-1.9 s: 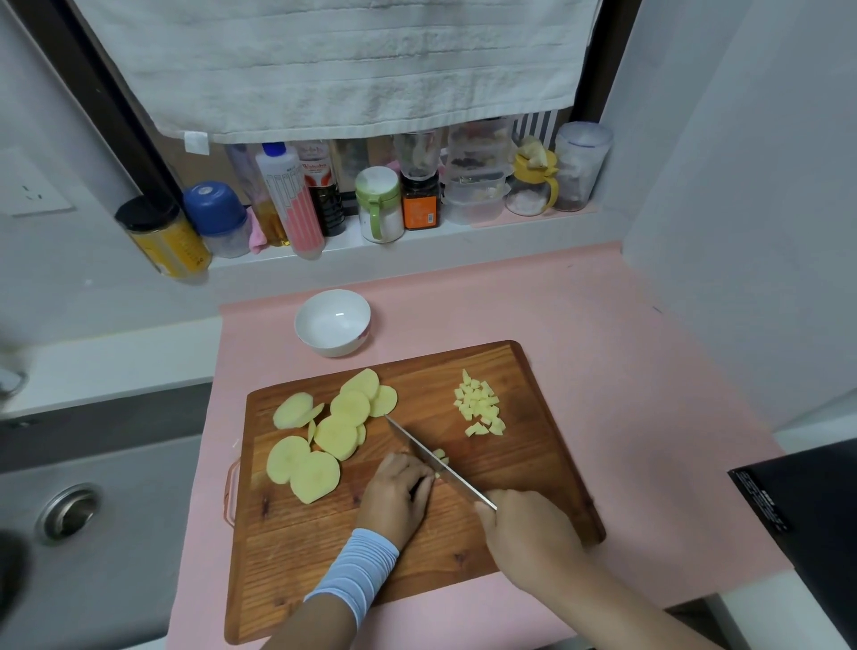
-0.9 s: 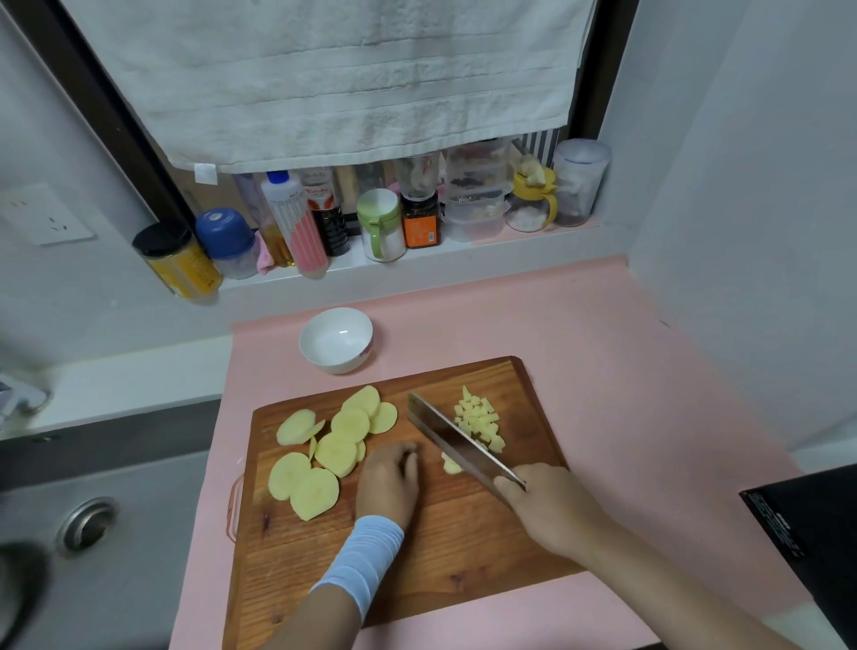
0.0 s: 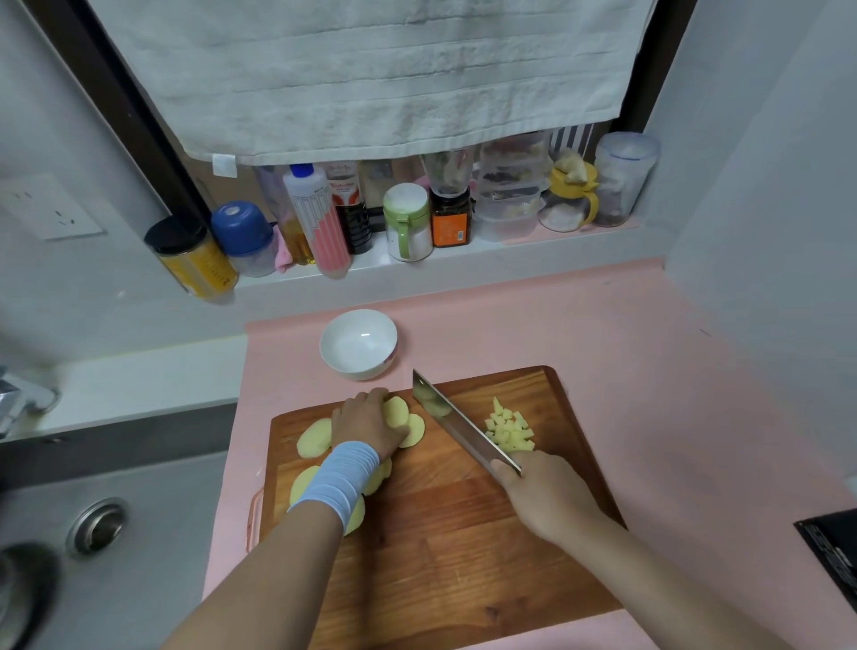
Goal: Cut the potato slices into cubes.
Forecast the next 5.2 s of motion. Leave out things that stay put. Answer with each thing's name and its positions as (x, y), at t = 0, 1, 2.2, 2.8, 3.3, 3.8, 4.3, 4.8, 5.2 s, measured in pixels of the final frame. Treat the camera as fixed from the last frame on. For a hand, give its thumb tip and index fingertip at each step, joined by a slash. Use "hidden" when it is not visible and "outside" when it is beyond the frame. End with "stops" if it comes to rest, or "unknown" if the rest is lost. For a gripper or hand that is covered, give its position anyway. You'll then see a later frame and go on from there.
kitchen cleaver: (471, 433) (490, 501) (474, 504) (487, 525) (477, 509) (474, 517) (483, 525) (464, 515) (468, 527)
large potato slice: (394, 410) (467, 514) (467, 514) (467, 516) (468, 516) (464, 516) (465, 523) stops
left hand: (407, 423)/(385, 390) (469, 538)/(467, 521) (468, 533)/(465, 527) (469, 533)/(464, 530) (470, 532)/(466, 528) (467, 532)/(462, 535) stops
right hand: (498, 455)/(498, 482) (526, 527)/(530, 550) (511, 526)/(522, 551) (528, 546)/(531, 557) (511, 530)/(527, 556) (509, 537)/(519, 554) (519, 549)/(548, 589) (497, 540)/(513, 565) (504, 552)/(532, 595)

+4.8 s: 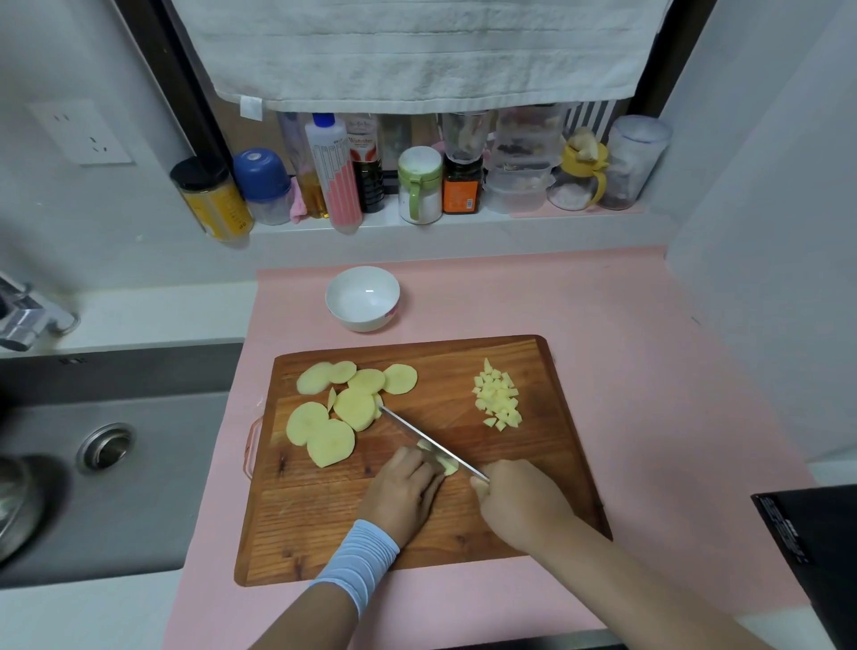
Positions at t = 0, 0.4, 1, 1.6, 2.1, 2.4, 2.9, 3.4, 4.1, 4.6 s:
kitchen cleaver: (445, 450) (446, 457) (435, 451) (430, 455) (440, 462) (432, 455) (461, 406) (467, 404) (465, 404) (449, 412)
left hand: (442, 470)/(439, 473) (442, 471)/(440, 473) (440, 470)/(440, 473) (436, 470)/(435, 476) (436, 469)/(435, 475) (438, 470)/(436, 474) (433, 480)/(433, 439) (450, 462)/(446, 435) (431, 444)/(437, 438) (436, 457)/(433, 431)
right hand: (472, 474)/(484, 496) (477, 482)/(497, 517) (463, 472)/(475, 494) (459, 479)/(478, 512) (471, 485)/(489, 520) (463, 478)/(479, 499) (489, 430)/(495, 460) (494, 426)/(501, 450) (494, 421)/(504, 448) (481, 425)/(479, 430)

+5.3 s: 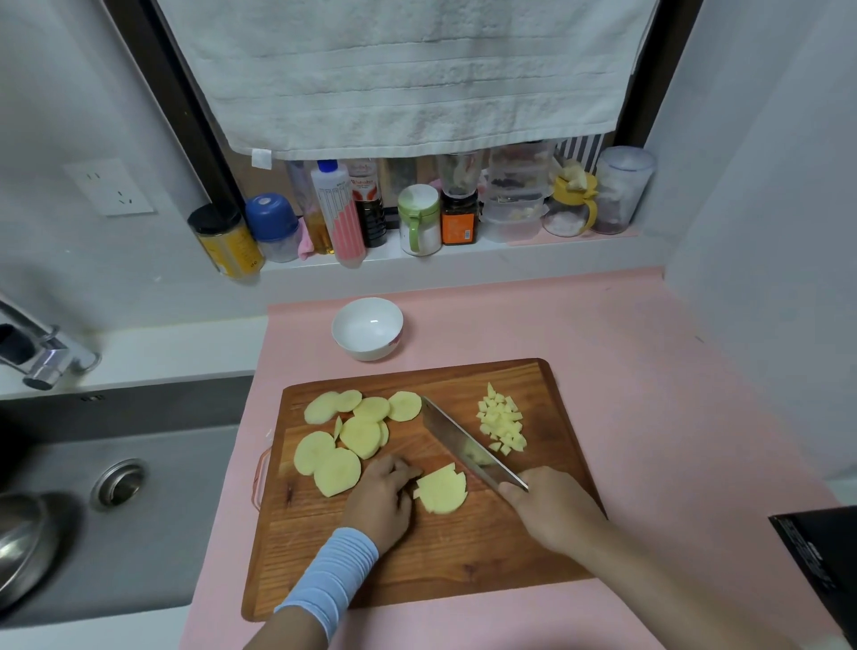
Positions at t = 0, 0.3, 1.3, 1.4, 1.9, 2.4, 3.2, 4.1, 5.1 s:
kitchen cleaver: (477, 454) (470, 461) (473, 457) (472, 459) (466, 466) (468, 466) (470, 466) (464, 481) (458, 477)
large potato slice: (441, 489) (441, 489) (443, 492) (443, 491) (445, 499) (446, 499) (447, 498) (456, 493) (455, 502)
left hand: (408, 489)/(421, 471) (410, 496)/(422, 481) (426, 467)/(433, 469) (428, 468)/(436, 474) (421, 513)/(434, 487) (429, 483)/(432, 471) (430, 485)/(439, 466) (460, 517)/(454, 515) (461, 516)/(455, 511)
right hand: (503, 478)/(512, 505) (498, 485)/(520, 518) (502, 479)/(522, 507) (501, 479)/(522, 508) (499, 486)/(525, 517) (500, 485)/(526, 513) (503, 486)/(530, 515) (498, 502)/(505, 520) (490, 508)/(497, 529)

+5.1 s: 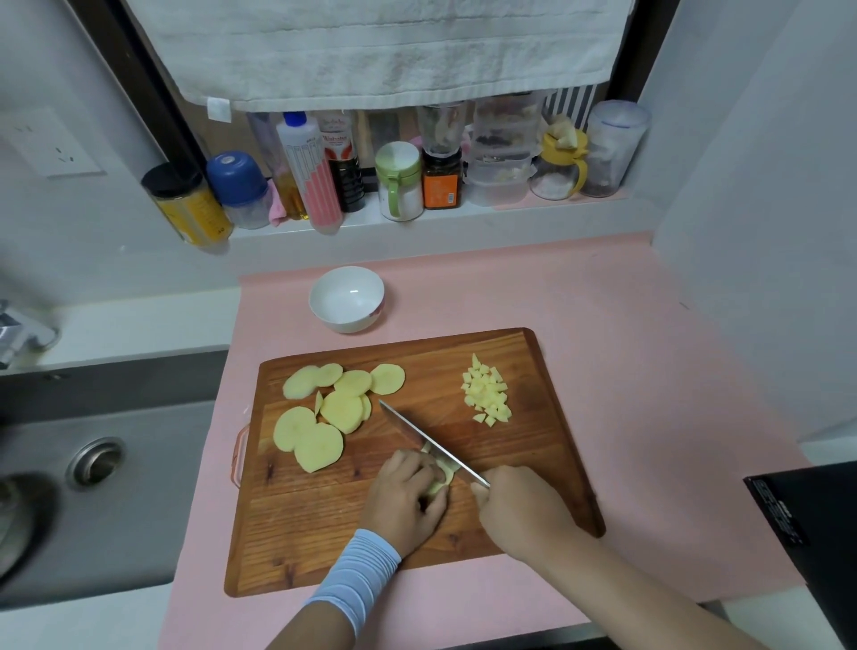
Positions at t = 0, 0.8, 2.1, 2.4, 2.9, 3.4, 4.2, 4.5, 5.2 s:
kitchen cleaver: (442, 450) (457, 471) (441, 473) (425, 460) (424, 460) (431, 475) (414, 467) (426, 479) (422, 457)
left hand: (445, 488)/(439, 483) (443, 490)/(437, 483) (438, 493)/(432, 492) (436, 492)/(430, 490) (430, 491)/(427, 495) (429, 492)/(429, 494) (422, 491)/(423, 495) (422, 493)/(422, 496) (427, 481)/(425, 485)
right hand: (474, 481)/(481, 500) (492, 499)/(502, 527) (477, 499)/(489, 527) (455, 488)/(461, 509) (454, 485)/(463, 510) (465, 504)/(478, 535) (447, 489)/(457, 518) (458, 504)/(468, 526) (453, 478)/(469, 512)

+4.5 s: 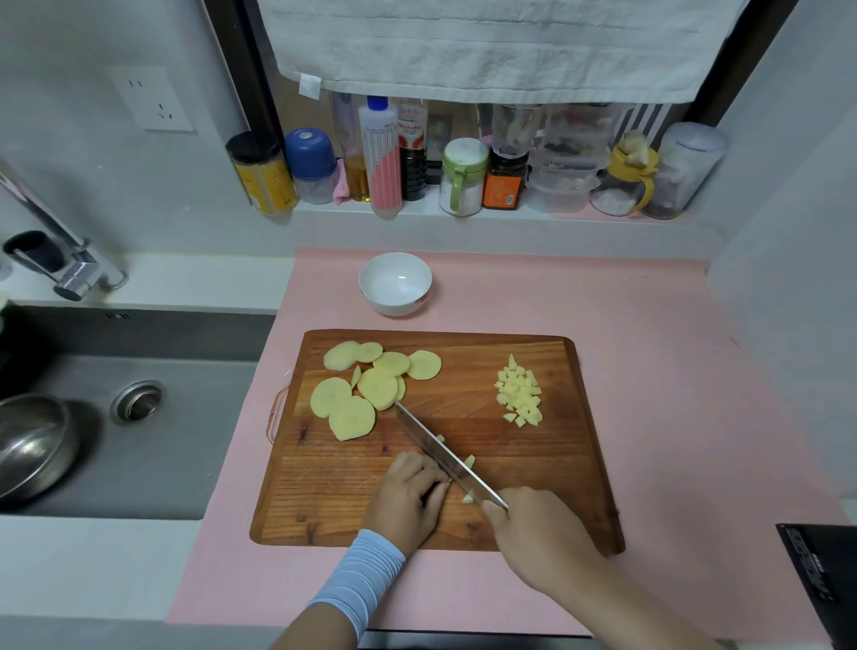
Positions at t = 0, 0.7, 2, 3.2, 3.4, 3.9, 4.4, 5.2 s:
kitchen cleaver: (455, 464) (455, 442) (498, 455) (504, 428) (491, 456) (517, 414) (510, 409) (488, 409)
large potato slice: (463, 478) (460, 477) (487, 463) (479, 452) (498, 427) (518, 393) (515, 386) (515, 386)
small round potato slice: (423, 365) (423, 365) (423, 365) (423, 365) (423, 365) (423, 365) (433, 365) (456, 440)
left hand: (446, 478)/(446, 481) (453, 467)/(451, 471) (469, 419)/(497, 439) (473, 454)/(465, 420) (394, 424)/(406, 408) (411, 405)/(416, 388) (432, 361)/(429, 338) (457, 464)/(457, 444)
right hand: (484, 493)/(490, 517) (482, 467)/(495, 502) (520, 450)/(505, 437) (530, 454)/(537, 485) (519, 482)/(538, 515) (540, 439)/(541, 461) (530, 432)/(530, 460) (512, 432)/(519, 456)

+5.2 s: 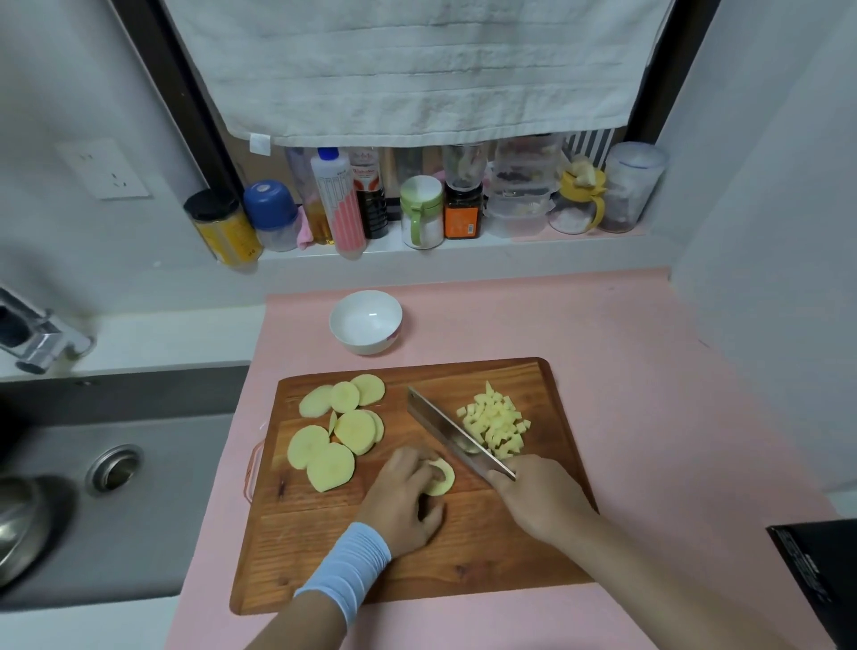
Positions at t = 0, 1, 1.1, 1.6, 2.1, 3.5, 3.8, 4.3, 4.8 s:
kitchen cleaver: (465, 444) (467, 449) (470, 448) (461, 454) (454, 476) (462, 477) (450, 462) (453, 482) (447, 469)
left hand: (440, 503)/(439, 481) (443, 489)/(438, 454) (436, 491)/(443, 459) (445, 484)/(439, 486) (441, 482)/(445, 480) (440, 486)/(443, 484) (440, 484)/(442, 485) stops
right hand: (490, 465)/(499, 489) (497, 469)/(495, 483) (499, 470)/(500, 486) (489, 477)/(492, 498) (490, 493)/(487, 494) (497, 498)/(504, 523) (486, 489)/(495, 509) (485, 498)/(488, 515) (479, 494)/(489, 514)

